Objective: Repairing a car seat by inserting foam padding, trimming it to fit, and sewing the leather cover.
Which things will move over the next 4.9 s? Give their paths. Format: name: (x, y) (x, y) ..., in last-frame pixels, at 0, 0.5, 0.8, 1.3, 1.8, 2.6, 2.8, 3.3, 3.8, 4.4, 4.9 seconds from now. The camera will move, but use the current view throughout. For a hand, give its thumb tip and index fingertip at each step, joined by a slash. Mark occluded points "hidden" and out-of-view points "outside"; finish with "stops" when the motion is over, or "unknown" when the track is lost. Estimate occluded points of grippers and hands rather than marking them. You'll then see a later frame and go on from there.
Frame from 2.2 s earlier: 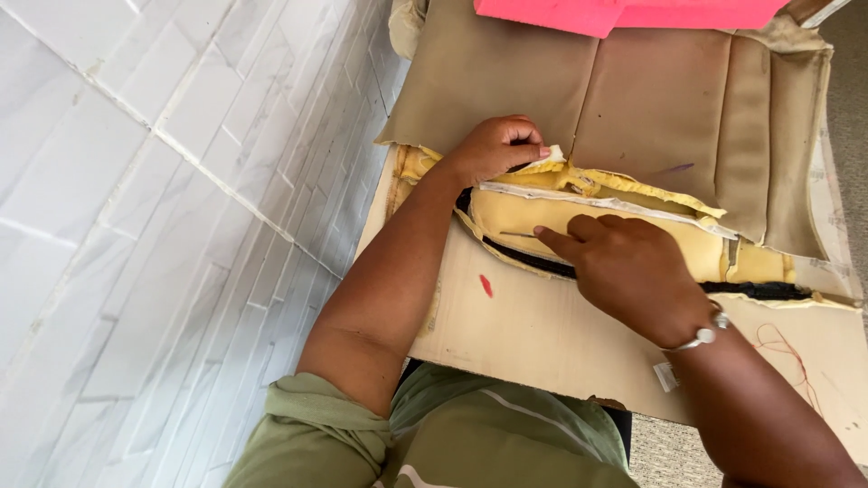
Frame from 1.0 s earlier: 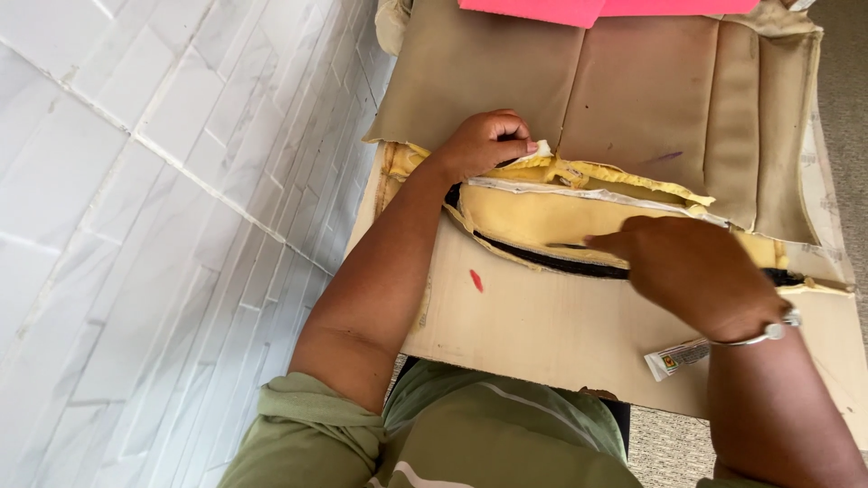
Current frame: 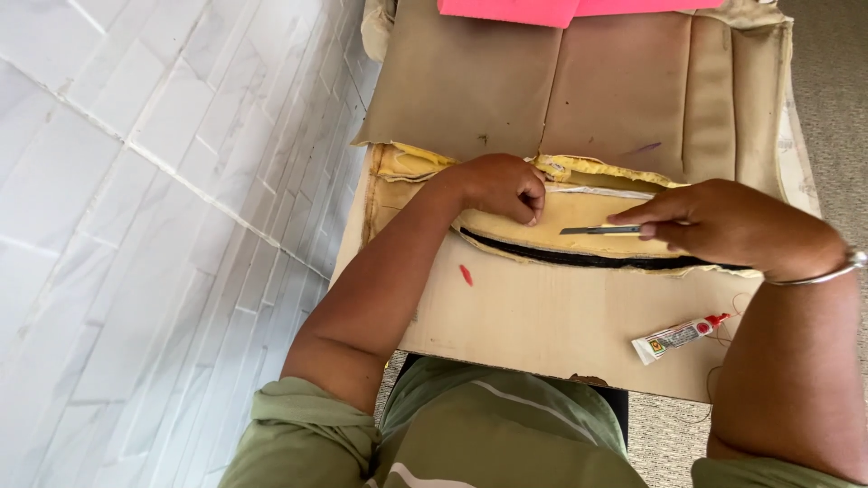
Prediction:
yellow and black utility knife: (631, 230) (619, 232) (591, 233) hidden hidden hidden hidden hidden (605, 239) (598, 240) (612, 222)
left hand: (529, 220)/(531, 224) (527, 230)/(532, 226) (530, 224)/(536, 224) (528, 217)/(535, 223) (529, 213)/(533, 218) (532, 209)/(535, 212) (533, 209)/(537, 211) (535, 233)/(537, 225) (530, 221)/(530, 226) (540, 222)/(539, 228) (552, 213)/(552, 212)
right hand: (651, 233)/(612, 224) (635, 234)/(596, 228) (616, 235)/(575, 227) (596, 241)/(535, 224) (651, 246)/(579, 229) (624, 238)/(561, 220) (644, 248)/(577, 226) (644, 247)/(588, 242) (663, 236)/(611, 234) (659, 237)/(604, 234) (678, 230)/(620, 220)

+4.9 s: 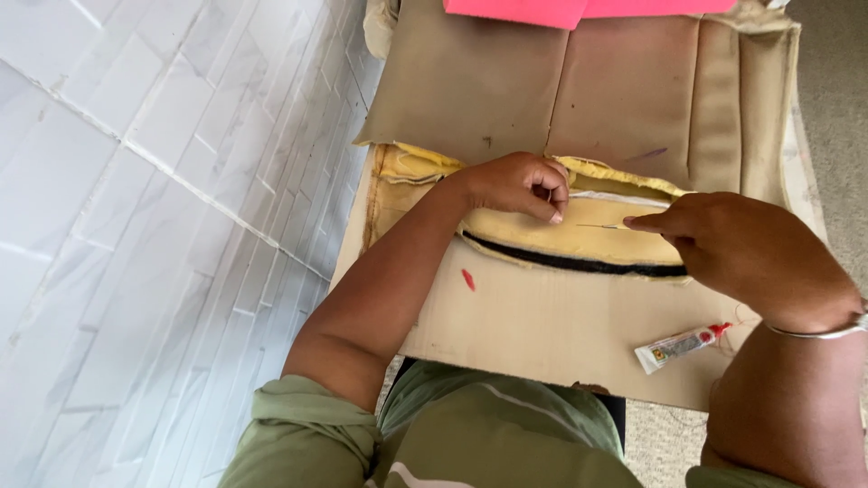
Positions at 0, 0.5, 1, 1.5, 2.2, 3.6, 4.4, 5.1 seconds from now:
beige leather car seat cover: (575, 127) (582, 131) (584, 126) (579, 128) (579, 128) (579, 126) (572, 108) (577, 116)
yellow and black utility knife: (617, 228) (675, 160) (602, 195) (658, 255) (663, 310) stops
pink foam block: hidden hidden hidden hidden outside (734, 324) (729, 146) (661, 199)
left hand: (557, 218)/(557, 217) (561, 175)/(562, 153) (563, 176)/(574, 139) (562, 181)/(570, 142) (583, 189)/(597, 143) (604, 93)/(614, 78) (634, 29)/outside (591, 159)/(603, 146)
right hand: (685, 237)/(626, 226) (701, 184)/(675, 144) (641, 211)/(590, 174) (667, 279)/(654, 231) (661, 37)/outside outside (764, 211)/(804, 212) (709, 233)/(722, 225)

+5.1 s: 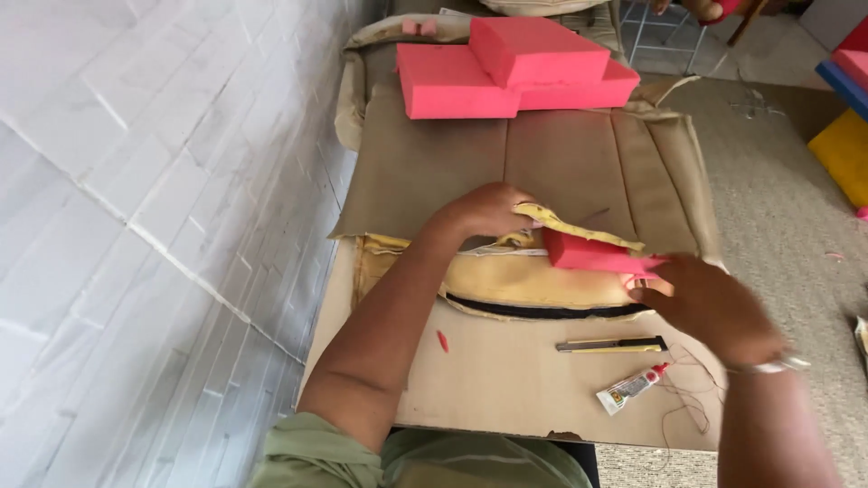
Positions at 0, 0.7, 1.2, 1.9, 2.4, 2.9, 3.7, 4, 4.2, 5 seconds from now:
beige leather car seat cover: (522, 190) (517, 186) (523, 193) (526, 192) (525, 200) (522, 176) (553, 148) (542, 174) (528, 181) (525, 182)
pink foam block: (538, 52) (528, 44) (562, 170) (630, 422) (634, 426) (576, 333) (503, 212) (499, 245) (512, 244) (512, 244)
pink foam block: (583, 92) (583, 92) (583, 92) (583, 92) (583, 92) (583, 92) (583, 92) (583, 92) (583, 92) (574, 60)
left hand: (538, 224)/(545, 212) (505, 270)/(548, 219) (497, 248)/(526, 212) (516, 208)/(523, 189) (494, 258)/(496, 234) (524, 143)/(517, 149) (544, 134)/(526, 139) (539, 184)/(525, 187) (520, 221)/(524, 220) (517, 224)/(524, 221)
right hand: (637, 279)/(645, 273) (562, 87)/(569, 44) unknown

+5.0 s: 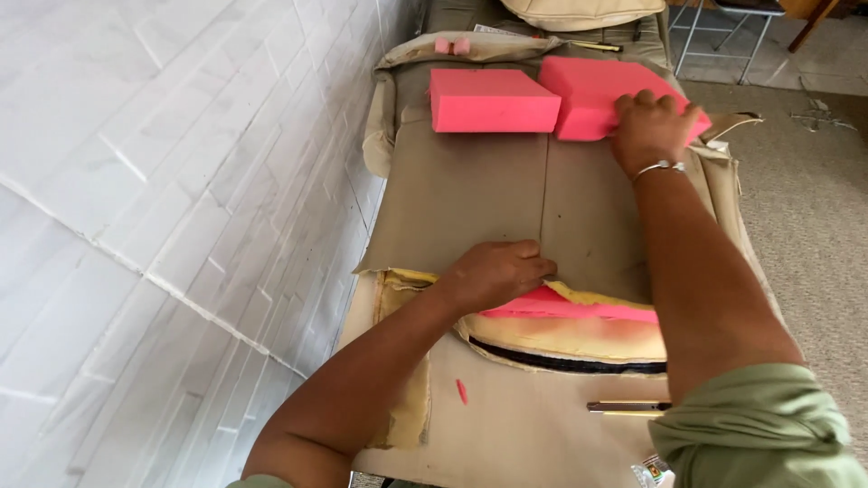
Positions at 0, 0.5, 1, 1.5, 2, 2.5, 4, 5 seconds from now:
beige leather car seat cover: (553, 228) (569, 208) (589, 162) (622, 175) (573, 217) (540, 210) (564, 210) (585, 204)
pink foam block: (613, 98) (628, 192) outside (533, 263) (506, 317) stops
pink foam block: (492, 102) (492, 102) (492, 102) (492, 102) (492, 102) (480, 88) (820, 289) (638, 266)
left hand: (542, 274)/(550, 270) (553, 231)/(563, 219) (582, 133)/(575, 131) (596, 132)/(590, 130) (556, 262)/(554, 252) (542, 265)/(557, 256) (597, 202)/(614, 200) (643, 218)/(662, 208)

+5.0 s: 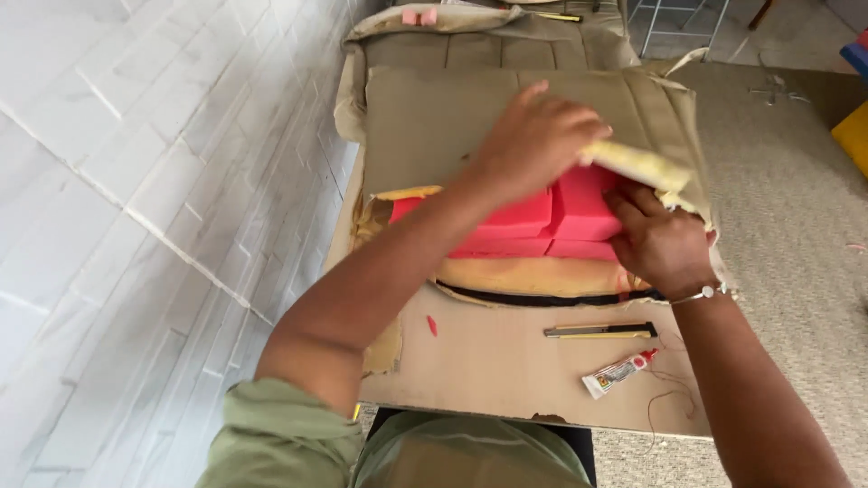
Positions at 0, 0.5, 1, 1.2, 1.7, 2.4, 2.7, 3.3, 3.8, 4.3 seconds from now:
beige leather car seat cover: (536, 142) (535, 160) (535, 140) (532, 141) (526, 162) (518, 162) (520, 159) (521, 155) (526, 164) (527, 165)
pink foam block: (583, 249) (583, 249) (597, 250) (586, 253) (644, 267) stops
pink foam block: (499, 217) (482, 219) (471, 197) (466, 193) (453, 209) (431, 217) (424, 215) (481, 219) stops
pink foam block: (590, 206) (609, 228) (610, 212) (592, 218) (586, 233) (646, 252) stops
left hand: (587, 152)/(602, 141) (499, 253)/(503, 197) (460, 203)/(484, 190) (469, 215)/(486, 199) (463, 226)/(494, 201) (512, 211)/(509, 212) (495, 224)/(512, 210) (485, 190)/(480, 178) (500, 220)/(497, 189) (495, 212)/(499, 195)
right hand: (622, 233)/(610, 194) (632, 251)/(665, 252) (637, 229)/(656, 220) (623, 244)/(646, 229) (637, 257)/(651, 252) (551, 213)/(538, 207) (552, 210)/(541, 200) (521, 232)/(530, 180) (554, 223)/(536, 198) (561, 222)/(542, 205)

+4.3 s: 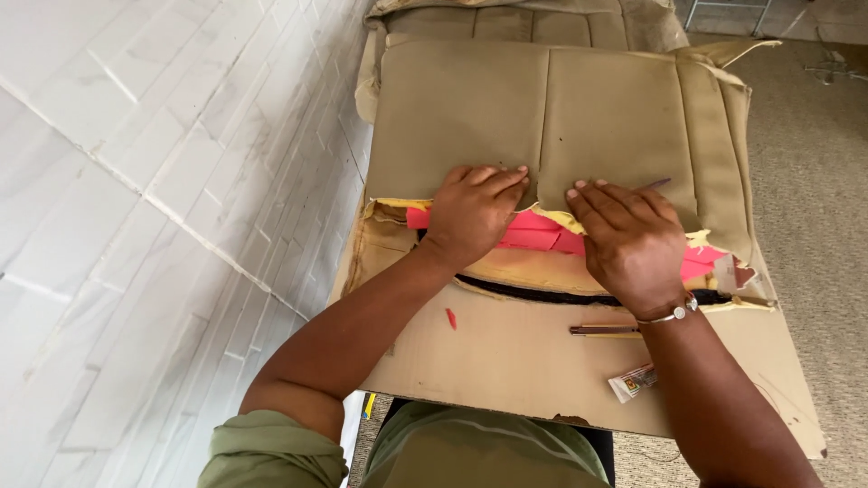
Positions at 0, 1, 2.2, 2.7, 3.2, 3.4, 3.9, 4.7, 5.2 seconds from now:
beige leather car seat cover: (556, 152) (558, 162) (559, 138) (555, 129) (562, 133) (560, 138) (562, 139) stops
pink foam block: (692, 268) (692, 268) (576, 217) (579, 213) (584, 223) stops
pink foam block: (515, 221) (515, 221) (515, 221) (515, 221) (515, 221) (496, 188) (475, 192) (460, 186) (455, 186)
pink foam block: (698, 253) (698, 253) (596, 200) (619, 195) (586, 206) (592, 208) (590, 208) (643, 214) (643, 214)
left hand: (518, 201)/(524, 183) (548, 194)/(581, 176) (573, 309)/(593, 276) (574, 317)/(593, 281) (537, 245)/(560, 187) (518, 197)/(531, 148) (523, 225)/(555, 165) (524, 223)/(558, 167) (563, 211)/(578, 180)
right hand: (590, 214)/(571, 196) (539, 287)/(536, 277) (640, 218)/(573, 208) (618, 233)/(587, 215) (599, 187)/(589, 165) (613, 201)/(614, 157) (594, 215)/(604, 164) (561, 292)/(566, 289) (564, 299)/(562, 274)

